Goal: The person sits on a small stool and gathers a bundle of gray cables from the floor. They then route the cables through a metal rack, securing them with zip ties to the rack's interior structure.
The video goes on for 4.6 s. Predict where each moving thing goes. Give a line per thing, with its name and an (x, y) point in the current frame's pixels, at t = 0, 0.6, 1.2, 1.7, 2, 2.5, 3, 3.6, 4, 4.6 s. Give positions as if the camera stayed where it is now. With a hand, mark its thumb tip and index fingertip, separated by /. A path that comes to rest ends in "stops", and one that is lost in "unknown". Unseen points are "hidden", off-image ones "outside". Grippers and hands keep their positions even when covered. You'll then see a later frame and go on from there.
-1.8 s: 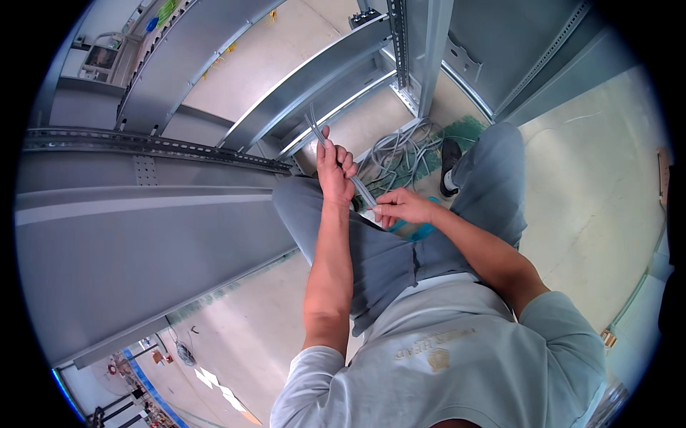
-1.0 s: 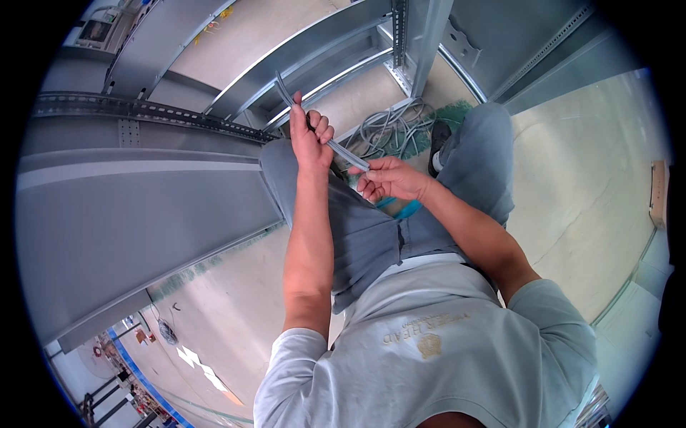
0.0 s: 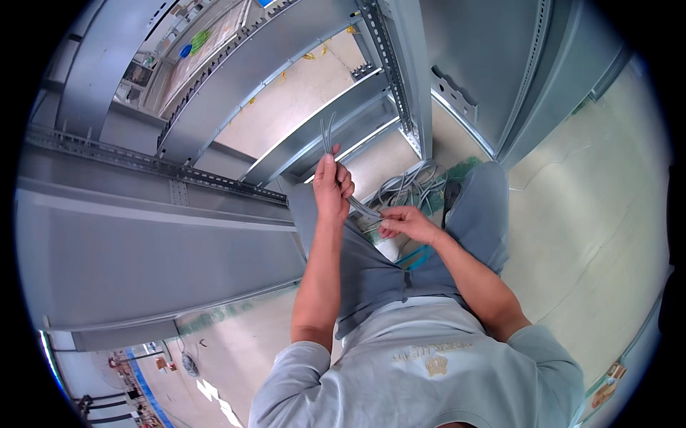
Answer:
gray flexible edge strip: (344, 190) (340, 210) (304, 192) (261, 173) (252, 158) (146, 90) (74, 70) (77, 67) stops
gray flexible edge strip: (341, 193) (336, 219) (289, 242) (245, 241) (236, 233) (115, 171) (69, 151) (68, 140) (71, 140) (75, 134)
left hand: (329, 157)/(339, 149) (345, 212)/(340, 205) (293, 236)/(299, 230) (249, 235)/(254, 224) (237, 228)/(240, 216) (105, 154)/(112, 149) (57, 128)/(61, 129) (58, 120)/(62, 125) stops
right hand: (384, 222)/(377, 221) (341, 196)/(347, 200) (316, 152)/(316, 153) (268, 124)/(264, 122) (276, 105)/(272, 106) (194, 33)/(201, 29) unknown

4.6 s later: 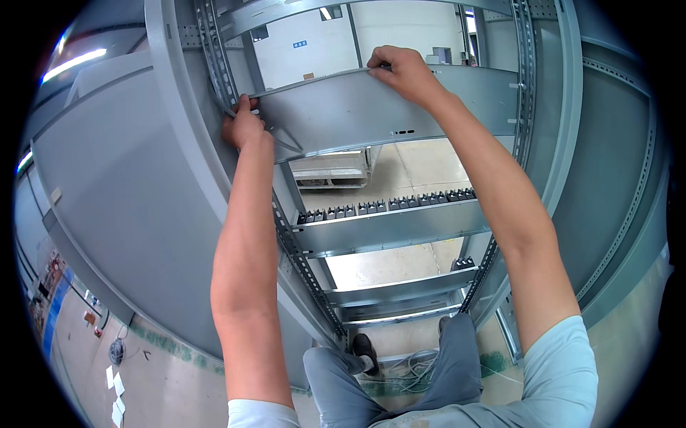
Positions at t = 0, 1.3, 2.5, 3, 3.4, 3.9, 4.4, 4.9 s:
gray flexible edge strip: (314, 80) (318, 78) (388, 142) (386, 142) (387, 142) (381, 140) stops
gray flexible edge strip: (248, 123) (253, 124) (320, 174) (320, 172) (313, 176) (311, 178) (301, 172) (307, 176)
left hand: (246, 95)/(247, 103) (255, 92)/(258, 100) (331, 147)/(332, 155) (325, 148)/(328, 155) (322, 146)/(326, 154) (313, 142)/(319, 152) (301, 138)/(310, 151) (305, 146)/(317, 156)
right hand: (375, 70)/(374, 65) (375, 70)/(375, 63) (446, 141)/(449, 136) (444, 142)/(448, 137) (443, 140)/(448, 134) (440, 136)/(442, 129) (437, 136)/(434, 130) (439, 138)/(441, 134)

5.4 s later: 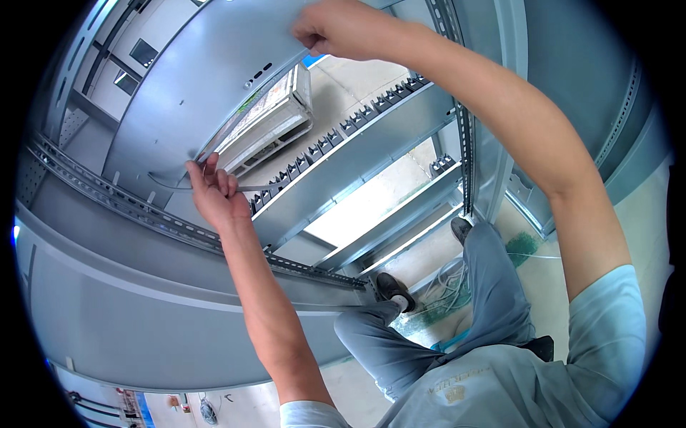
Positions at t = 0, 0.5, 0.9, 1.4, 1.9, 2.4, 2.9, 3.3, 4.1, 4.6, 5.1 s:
gray flexible edge strip: (248, 103) (250, 101) (248, 102) (253, 107) (256, 101) (252, 106) (250, 102) (249, 101) (254, 111) (252, 114) (252, 117)
gray flexible edge strip: (212, 189) (212, 186) (211, 184) (214, 188) (216, 183) (223, 161) (228, 155) (230, 153) (235, 153) stops
left hand: (187, 165)/(204, 158) (190, 157)/(206, 155) (191, 157)/(208, 156) (189, 161)/(208, 152) (191, 155)/(211, 147) (218, 128)/(232, 132) (209, 123)/(222, 129) (212, 122)/(225, 128) (213, 123)/(229, 125) stops
right hand: (314, 49)/(315, 44) (316, 50)/(320, 43) (313, 55)/(321, 44) (317, 54)/(324, 40) (316, 49)/(321, 37) (312, 52)/(321, 41) (313, 49)/(317, 37) (309, 52)/(315, 40) (306, 56)/(319, 40) (303, 62)/(317, 40) (301, 61)/(318, 40)

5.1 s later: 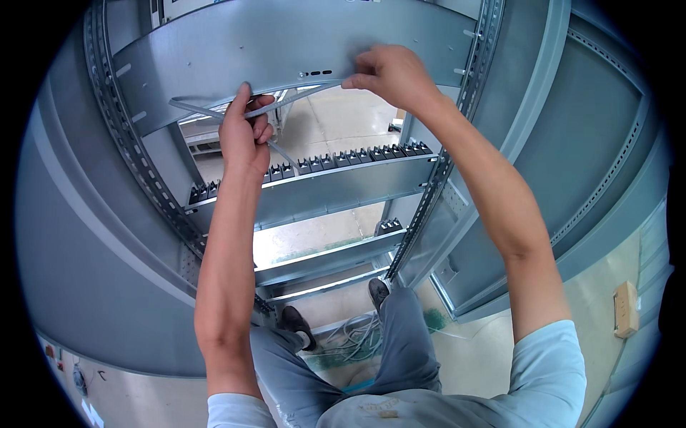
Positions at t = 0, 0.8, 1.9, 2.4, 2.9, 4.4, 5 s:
gray flexible edge strip: (279, 103) (272, 105) (268, 105) (266, 108) (271, 106) (267, 102) (268, 97)
right hand: (348, 83)/(371, 76) (343, 84)/(373, 78) (337, 86)/(363, 78) (334, 86)/(363, 76) (330, 86)/(346, 75) (318, 84)/(342, 76) (313, 89)/(337, 79)

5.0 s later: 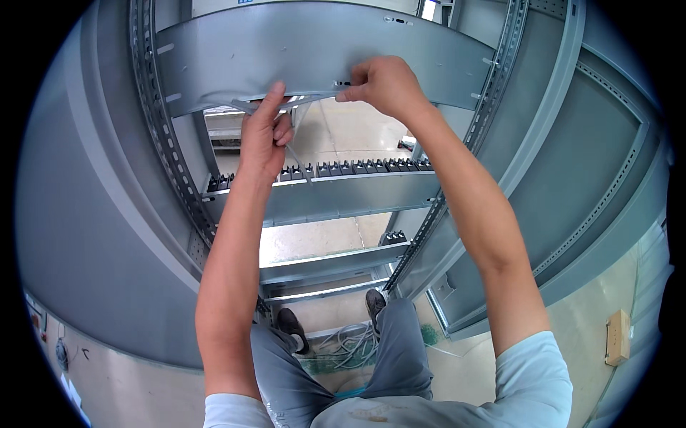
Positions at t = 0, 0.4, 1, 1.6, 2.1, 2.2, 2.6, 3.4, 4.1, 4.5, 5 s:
gray flexible edge strip: (272, 125) (272, 123) (269, 120) (267, 122) (265, 120) (265, 122) (266, 120) (258, 119) (256, 118) (261, 118) (254, 116)
left hand: (279, 85)/(280, 93) (289, 89)/(278, 99) (287, 87)/(278, 100) (289, 91)/(277, 98) (285, 93)/(280, 100) (284, 92)/(279, 99) (282, 89)/(278, 96) (276, 89)/(266, 97) (271, 87)/(268, 98) stops
right hand: (342, 98)/(364, 92) (342, 97)/(363, 90) (336, 95)/(360, 88) (332, 94)/(351, 87) (325, 96)/(352, 87) (325, 93)/(349, 85) (322, 95)/(347, 88) (318, 95)/(341, 84) (311, 97)/(338, 88) (313, 93)/(340, 84) (308, 94)/(322, 85)

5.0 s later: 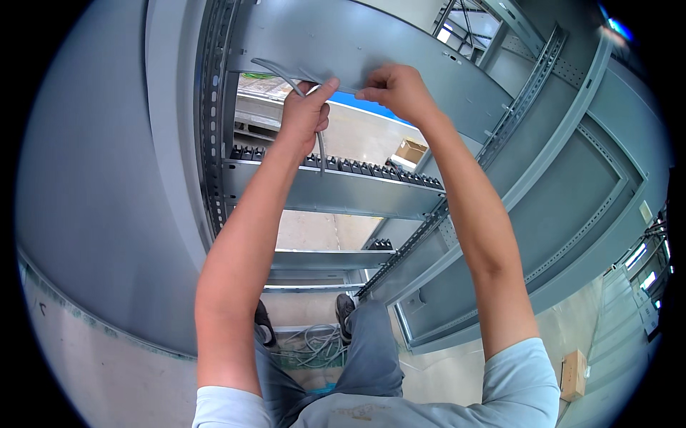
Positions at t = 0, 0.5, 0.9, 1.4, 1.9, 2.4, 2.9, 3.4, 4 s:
gray flexible edge strip: (349, 91) (351, 90) (345, 89) (342, 89) (337, 87) (331, 86) stops
gray flexible edge strip: (305, 98) (309, 99) (304, 101) (304, 97) (300, 96) (288, 100) stops
left hand: (337, 80)/(326, 87) (341, 84)/(329, 84) (332, 79)/(324, 87) (325, 77)/(324, 89) (322, 73)/(323, 86) (306, 75)/(307, 82) (311, 72)/(307, 82) stops
right hand: (358, 95)/(371, 91) (360, 93)/(373, 91) (353, 95)/(369, 91) (353, 92)/(369, 88) (348, 91)/(367, 90) (342, 90)/(366, 87) (343, 90)/(363, 87) (339, 89)/(356, 84) (336, 88)/(354, 86)

